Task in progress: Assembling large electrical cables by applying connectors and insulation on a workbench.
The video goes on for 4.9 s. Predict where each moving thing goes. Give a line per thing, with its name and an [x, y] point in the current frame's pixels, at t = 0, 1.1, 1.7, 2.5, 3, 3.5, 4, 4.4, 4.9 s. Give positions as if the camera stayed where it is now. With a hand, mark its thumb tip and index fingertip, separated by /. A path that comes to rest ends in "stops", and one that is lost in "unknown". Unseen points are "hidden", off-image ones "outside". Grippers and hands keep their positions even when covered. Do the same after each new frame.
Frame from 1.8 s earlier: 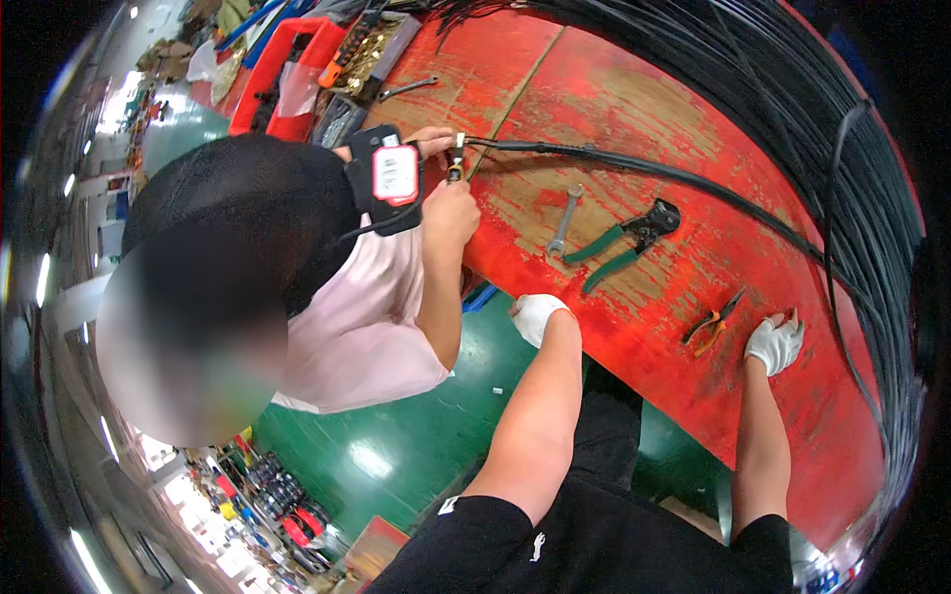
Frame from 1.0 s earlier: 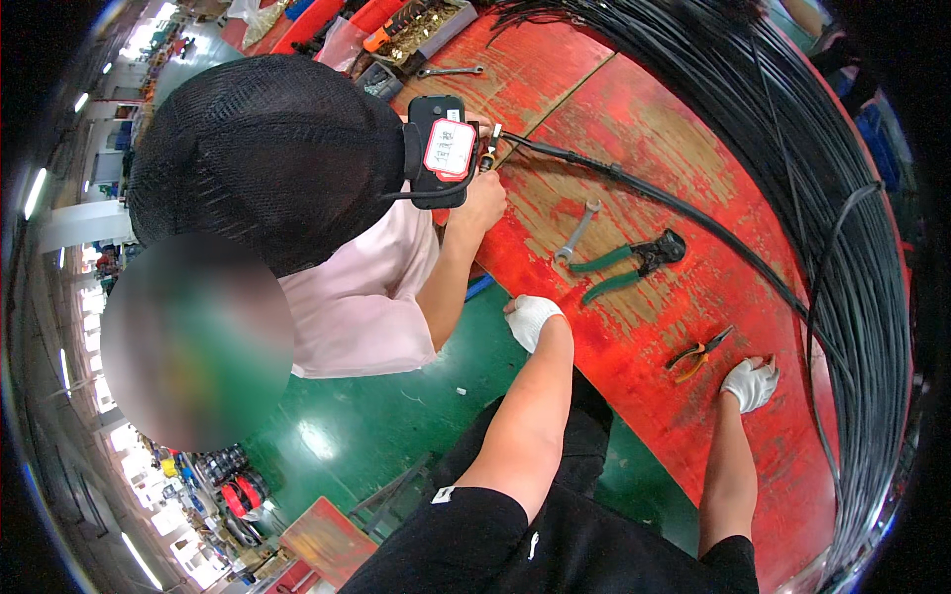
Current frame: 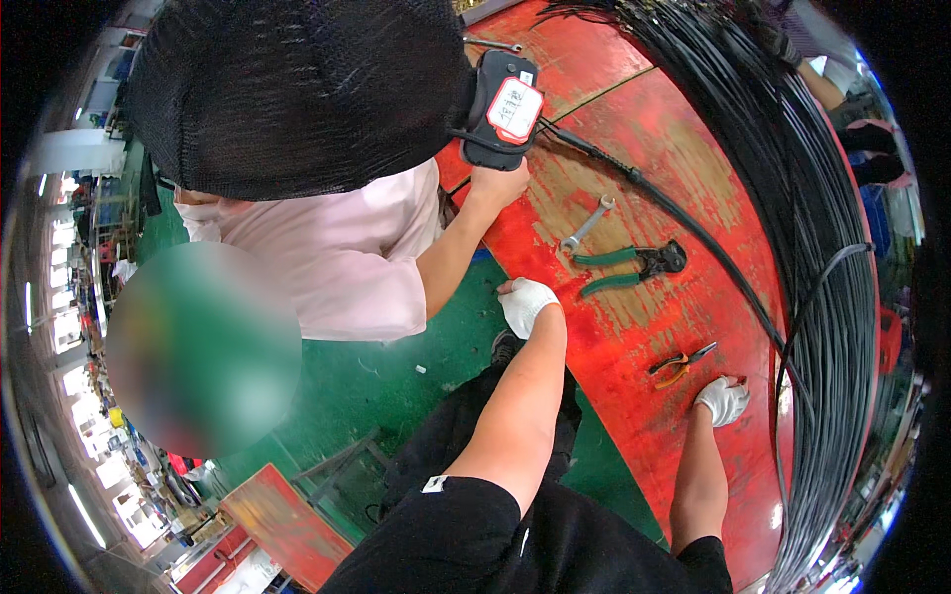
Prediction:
left hand: [501, 288]/[517, 295] [487, 291]/[497, 298] [492, 294]/[495, 301] [475, 279]/[467, 283] [464, 289]/[453, 290] [481, 285]/[486, 293] stops

